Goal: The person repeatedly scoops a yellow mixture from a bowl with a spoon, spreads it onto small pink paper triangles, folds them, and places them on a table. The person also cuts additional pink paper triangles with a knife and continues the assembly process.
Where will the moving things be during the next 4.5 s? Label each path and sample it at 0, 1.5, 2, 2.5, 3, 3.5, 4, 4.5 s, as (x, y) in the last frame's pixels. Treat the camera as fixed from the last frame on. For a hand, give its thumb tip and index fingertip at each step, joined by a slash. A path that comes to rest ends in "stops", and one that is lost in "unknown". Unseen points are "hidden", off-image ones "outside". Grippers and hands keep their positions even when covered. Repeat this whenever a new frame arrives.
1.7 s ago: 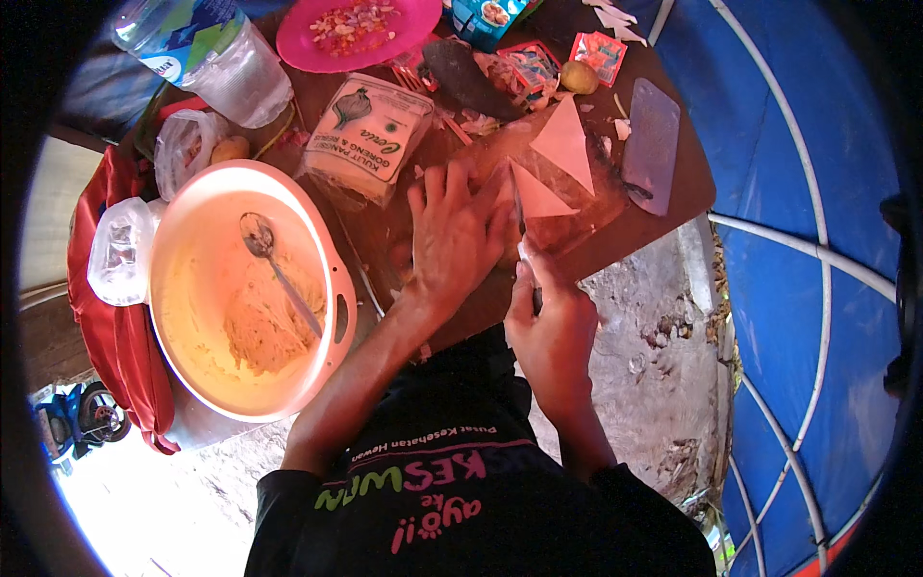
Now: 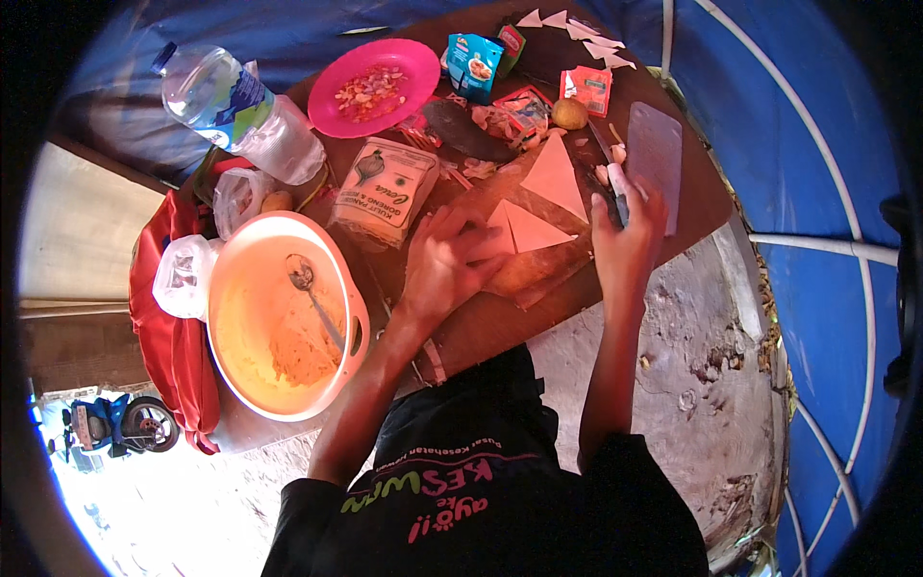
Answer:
pink triangular wrapper: (495, 234) (484, 229) (491, 216) (481, 193) (485, 185) (495, 203) (508, 208) (369, 276)
left hand: (499, 257)/(493, 234) (486, 241)/(467, 229) (491, 228)/(461, 196) (476, 199)/(502, 188) (480, 195)/(515, 186) (482, 180)/(512, 170) (487, 179)/(523, 168) (478, 181)/(528, 177)
right hand: (599, 196)/(614, 176) (498, 238)/(510, 225) (514, 211)/(521, 201) (489, 241)/(506, 178) (470, 258)/(489, 188) (485, 280)/(484, 204) (525, 233)/(536, 202) (487, 261)/(514, 194)

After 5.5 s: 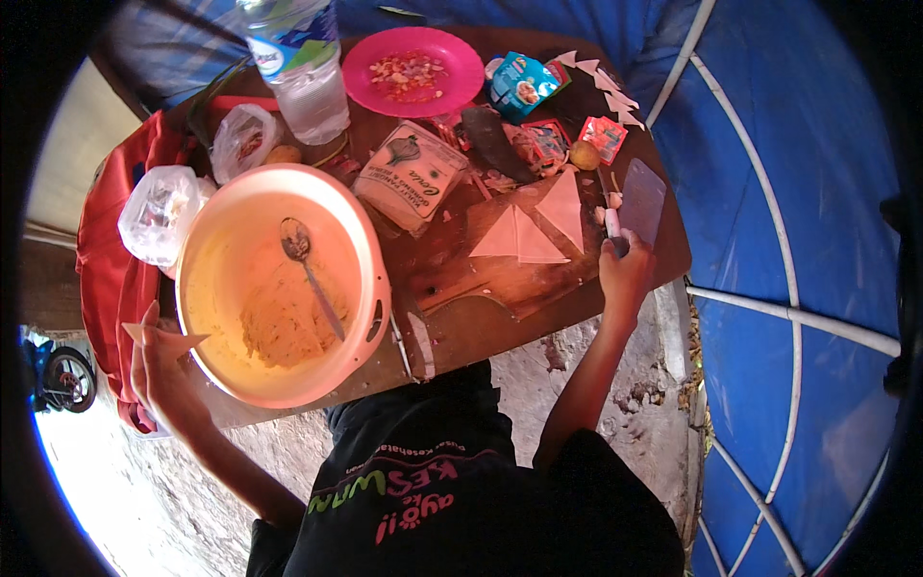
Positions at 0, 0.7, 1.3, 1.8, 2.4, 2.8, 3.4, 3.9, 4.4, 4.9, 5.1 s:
knife with gray and white handle: (610, 216) (353, 290) (317, 332) (332, 347) (413, 270) (415, 278) (440, 270) (390, 272) (399, 271) (398, 289) (409, 291)
pink triangular wrapper: (162, 342) (212, 318) (220, 304) (220, 306) (282, 265) (330, 243) (298, 248) (324, 248) (321, 250) (332, 250) (342, 254)
left hand: (140, 329)/(152, 306) (188, 316)/(213, 284) (200, 299)/(222, 272) (203, 303)/(224, 277) (248, 258)/(266, 228) (305, 254)/(325, 231) (278, 266)/(295, 233) (304, 266)/(318, 237) (305, 272)/(316, 242) (286, 251)/(319, 237) (296, 252)/(321, 238)
right hand: (609, 241)/(622, 234) (389, 283)/(383, 259) (349, 328)/(333, 319) (356, 336)/(349, 331) (442, 302)/(418, 258) (444, 305)/(431, 258) (465, 295)/(455, 265) (423, 292)/(401, 260) (425, 293)/(412, 259) (423, 312)/(406, 281) (437, 308)/(413, 281)

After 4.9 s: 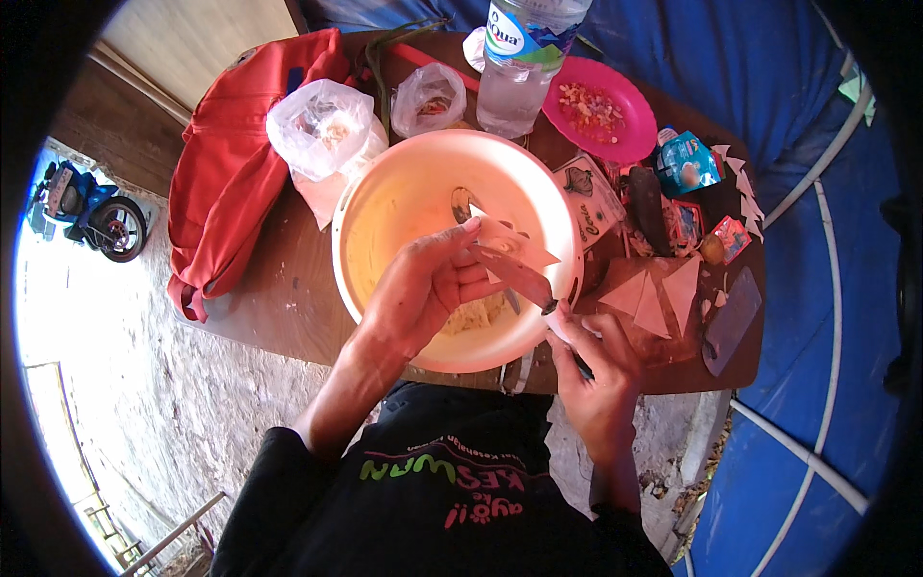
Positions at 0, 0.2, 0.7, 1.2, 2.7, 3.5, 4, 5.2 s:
knife with gray and white handle: (551, 307) (557, 312) (584, 317) (558, 302) (631, 308) (582, 287) (583, 280) (583, 272)
pink triangular wrapper: (505, 245) (509, 253) (511, 260) (494, 247) (505, 269) (507, 309) (515, 317) (507, 296)
left hand: (459, 225)/(495, 228) (464, 230)/(494, 229) (462, 236)/(495, 238) (457, 236)/(491, 227) (471, 253)/(498, 233) (475, 307)/(507, 281) (486, 332)/(515, 294) (496, 338)/(510, 283)
right hand: (555, 335)/(559, 302) (565, 336)/(563, 305) (595, 341)/(595, 315) (563, 331)/(568, 296) (632, 325)/(639, 286) (583, 302)/(580, 271) (573, 295)/(574, 268) (569, 286)/(576, 261)

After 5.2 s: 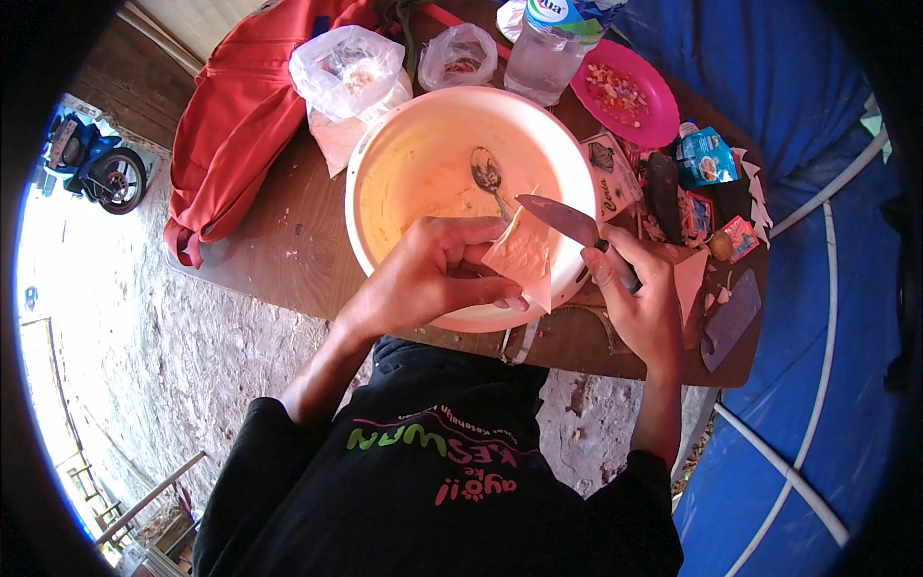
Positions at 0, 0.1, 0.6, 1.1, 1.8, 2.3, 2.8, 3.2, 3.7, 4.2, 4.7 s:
knife with gray and white handle: (600, 244) (603, 242) (607, 231) (609, 254) (574, 274) (574, 288) (581, 301) (632, 331) (588, 267) (590, 289) (590, 289)
pink triangular wrapper: (525, 257) (529, 249) (528, 220) (501, 209) (521, 201) (521, 202) (493, 170) (481, 174) (510, 213) (563, 273) (546, 265)
left hand: (510, 299)/(528, 245) (512, 292)/(536, 245) (521, 248)/(529, 268) (493, 224)/(509, 233) (526, 218)/(540, 220) (518, 228)/(531, 236) (474, 184)/(498, 177) (462, 178)/(479, 178) (494, 216)/(510, 210) (531, 288)/(551, 280) (523, 267)/(519, 270)
right hand: (586, 256)/(594, 232) (590, 249)/(597, 226) (592, 239)/(599, 220) (630, 244)/(569, 243) (559, 282)/(574, 251) (555, 295)/(575, 266) (568, 312)/(580, 289) (612, 340)/(633, 316) (593, 253)/(606, 249) (634, 255)/(569, 235) (584, 269)/(584, 237)

